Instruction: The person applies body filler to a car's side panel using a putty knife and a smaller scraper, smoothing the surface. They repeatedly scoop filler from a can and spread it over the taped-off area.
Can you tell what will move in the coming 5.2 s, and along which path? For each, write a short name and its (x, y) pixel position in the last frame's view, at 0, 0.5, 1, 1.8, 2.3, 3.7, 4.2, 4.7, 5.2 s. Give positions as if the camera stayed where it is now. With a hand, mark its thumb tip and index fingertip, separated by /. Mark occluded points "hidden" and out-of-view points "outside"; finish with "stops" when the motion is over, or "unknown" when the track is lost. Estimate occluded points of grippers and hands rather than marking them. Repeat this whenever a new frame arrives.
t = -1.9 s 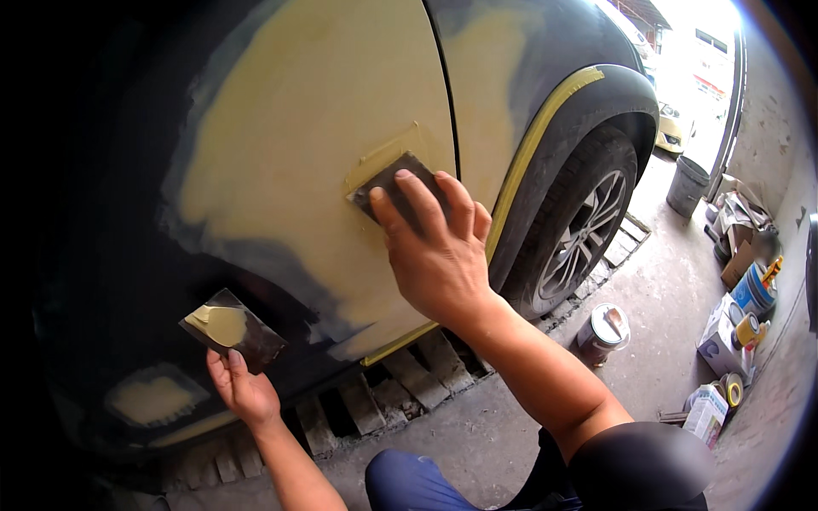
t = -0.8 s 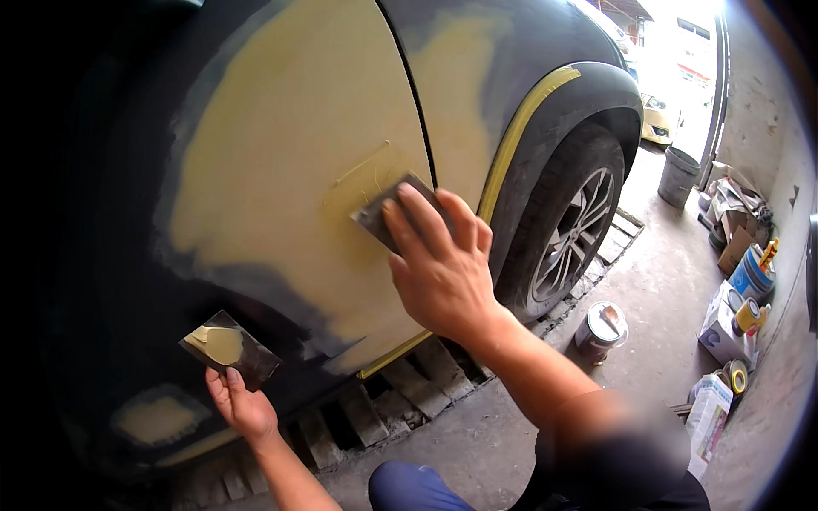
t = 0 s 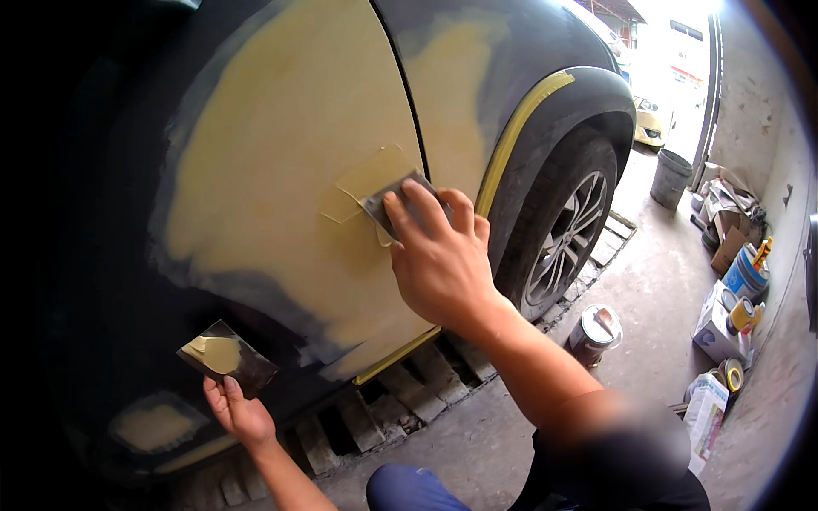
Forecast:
small metal scraper: (399, 204) (407, 219) (405, 237) (387, 286) (394, 263) (381, 259) (430, 362) (555, 357) (622, 404)
rectangular metal putty knife: (227, 359) (228, 357) (226, 360) (226, 360) (228, 360) (231, 358) (386, 403) (451, 354) (607, 381)
left hand: (226, 381)/(215, 358) (227, 381)/(217, 357) (225, 381)/(215, 359) (224, 381)/(214, 358) (227, 381)/(217, 357) (227, 380)/(219, 358) (363, 407)/(361, 383) (444, 371)/(444, 342) (585, 412)/(602, 387)
right hand: (407, 251)/(395, 199) (407, 261)/(405, 212) (398, 276)/(409, 230) (384, 316)/(395, 271) (389, 303)/(391, 255) (401, 296)/(369, 273) (478, 399)/(442, 371) (576, 370)/(567, 345) (631, 407)/(634, 392)

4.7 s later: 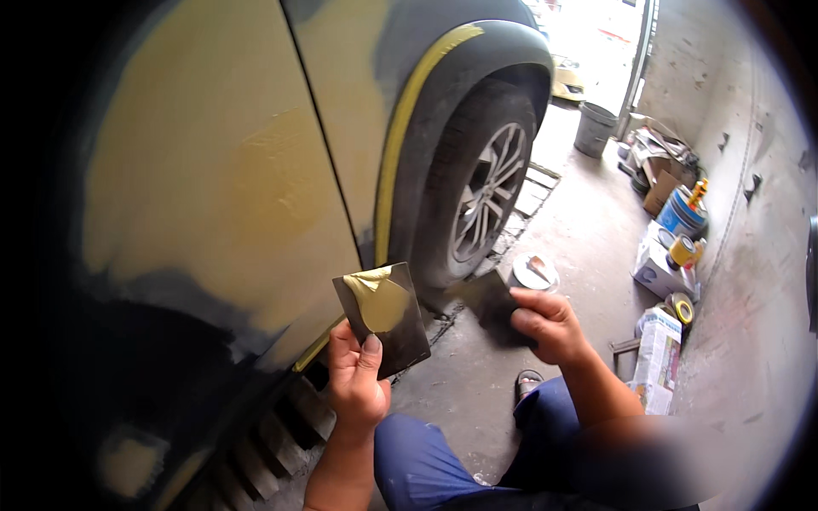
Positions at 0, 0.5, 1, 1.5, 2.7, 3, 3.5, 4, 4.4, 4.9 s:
small metal scraper: (492, 307) (570, 347) (594, 341) (611, 381) (611, 403) (618, 386) (648, 379) (630, 405) (643, 412) (655, 396)
rectangular metal putty knife: (382, 319) (568, 322) (576, 340) (595, 339) (631, 329) (640, 338) (640, 363) (642, 391) (644, 405) (649, 406)
left hand: (378, 338)/(372, 308) (536, 359)/(548, 330) (553, 343)/(564, 330) (578, 343)/(582, 336) (611, 345)/(610, 328) (610, 360)/(619, 343) (601, 369)/(614, 369) (624, 383)/(632, 380) (633, 398)/(637, 396) (635, 398)/(639, 389)
right hand: (517, 317)/(503, 292) (584, 348)/(584, 332) (617, 361)/(616, 344) (625, 368)/(625, 358) (631, 393)/(634, 388) (631, 379)/(634, 376) (658, 380)/(668, 369) (638, 416)/(642, 407) (652, 415)/(655, 414) (630, 460)/(620, 466)

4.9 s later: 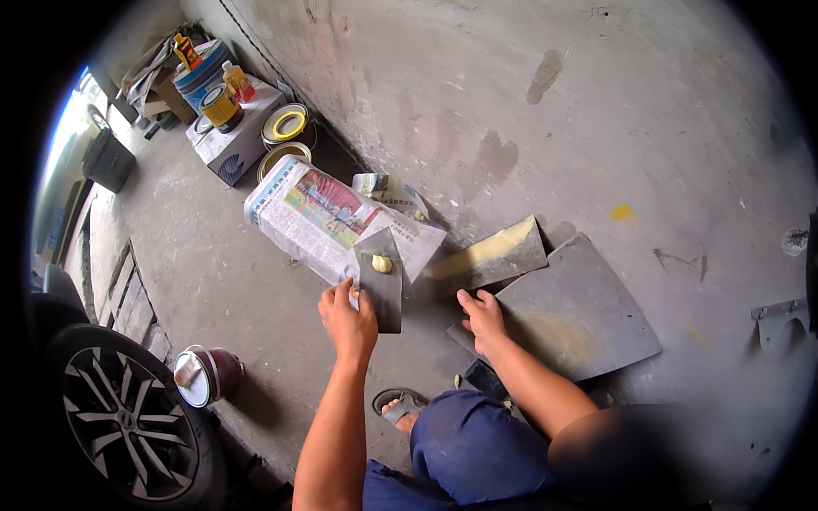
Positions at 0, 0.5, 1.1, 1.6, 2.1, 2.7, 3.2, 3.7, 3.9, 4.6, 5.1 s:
small metal scraper: (373, 244) (404, 270) hidden hidden hidden hidden hidden hidden hidden hidden hidden
long flexible metal smoothing blade: (486, 259) (484, 259) (169, 376) (139, 484) outside outside outside (183, 499) outside hidden hidden
left hand: (361, 295)/(350, 282) (316, 364)/(313, 357) (116, 464)/(139, 444) outside outside outside outside outside outside unknown
right hand: (465, 291)/(469, 299) (485, 288)/(492, 298) (242, 419)/(240, 394) (110, 463)/(117, 457) (168, 503)/(175, 502) (173, 497)/(179, 496) outside (164, 498)/(173, 500) outside unknown

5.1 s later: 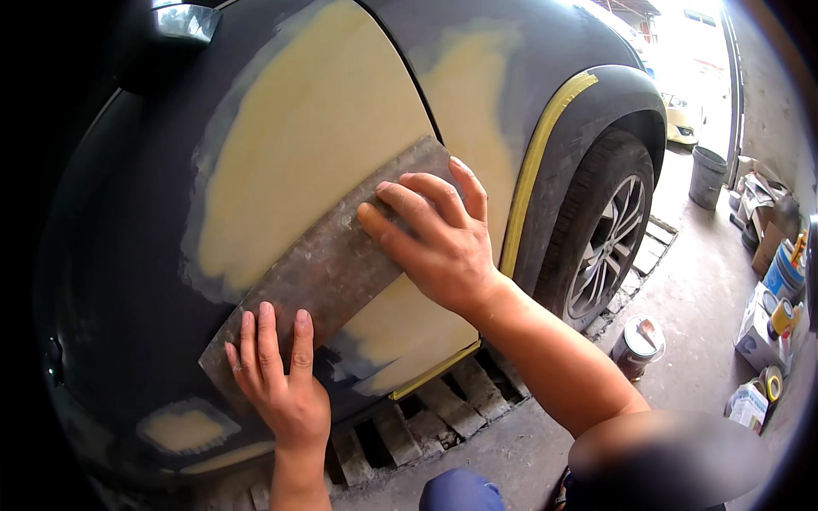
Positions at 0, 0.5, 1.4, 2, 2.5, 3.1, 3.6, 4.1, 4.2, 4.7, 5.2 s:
long flexible metal smoothing blade: (336, 266) (343, 257) (347, 251) (346, 253) (353, 266) (357, 275) (362, 283) (368, 291) (368, 292) (373, 304) (379, 313)
left hand: (287, 352)/(300, 313) (299, 343)/(310, 306) (305, 336)/(313, 303) (306, 335)/(314, 304) (314, 336)/(321, 311) (319, 339)/(326, 316) (316, 350)/(330, 321) (333, 348)/(338, 328) (334, 349)/(339, 329) (335, 358)/(345, 337) unknown
right hand: (398, 235)/(375, 216) (399, 232)/(374, 214) (397, 234)/(377, 216) (393, 238)/(378, 221) (405, 247)/(387, 231) (407, 256)/(392, 241) (412, 265)/(396, 252) (419, 273)/(401, 259) (420, 275)/(402, 261) (427, 285)/(408, 272) (424, 297)/(414, 282)

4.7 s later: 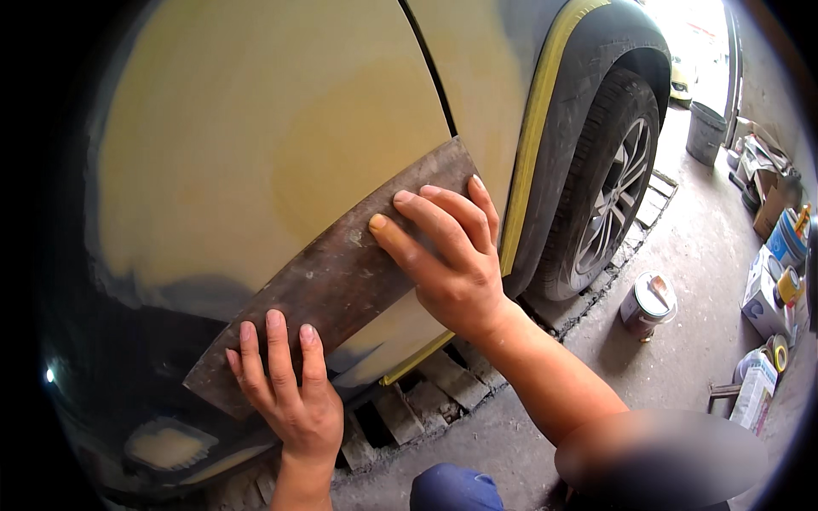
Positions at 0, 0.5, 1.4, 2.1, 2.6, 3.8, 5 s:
rectangular metal putty knife: hidden hidden (728, 467) (728, 467) (728, 467) (733, 462) (798, 348)
long flexible metal smoothing blade: (340, 278) (351, 291) (367, 314) (405, 389) (559, 364) (652, 375) (722, 304)
right hand: (413, 246)/(383, 229) (410, 261)/(393, 243) (437, 281)/(408, 265) (470, 357)/(458, 337) (657, 346)/(651, 327) (706, 479)/(697, 486) (736, 364)/(737, 343)

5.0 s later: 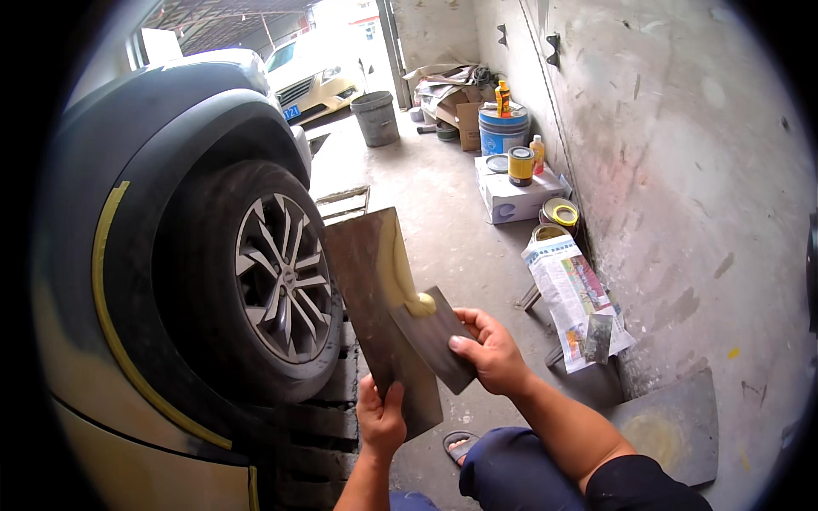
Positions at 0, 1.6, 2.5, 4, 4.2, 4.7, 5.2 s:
small metal scraper: (597, 337) (597, 337) (597, 337) (395, 400) (381, 476) outside (110, 482)
rectangular metal putty knife: (437, 339) (758, 413) (590, 326) (223, 504) outside hidden hidden
long flexible metal smoothing blade: (381, 319) (619, 395) (637, 338) hidden hidden hidden hidden
left hand: (399, 387)/(390, 368) (585, 404)/(588, 397) (572, 369)/(578, 361) (319, 462)/(310, 452) (303, 495)/(290, 484) outside unknown
right hand: (452, 341)/(444, 317) (756, 413)/(770, 389) (604, 360)/(604, 350) (410, 413)/(388, 396) (376, 469)/(349, 453) outside unknown

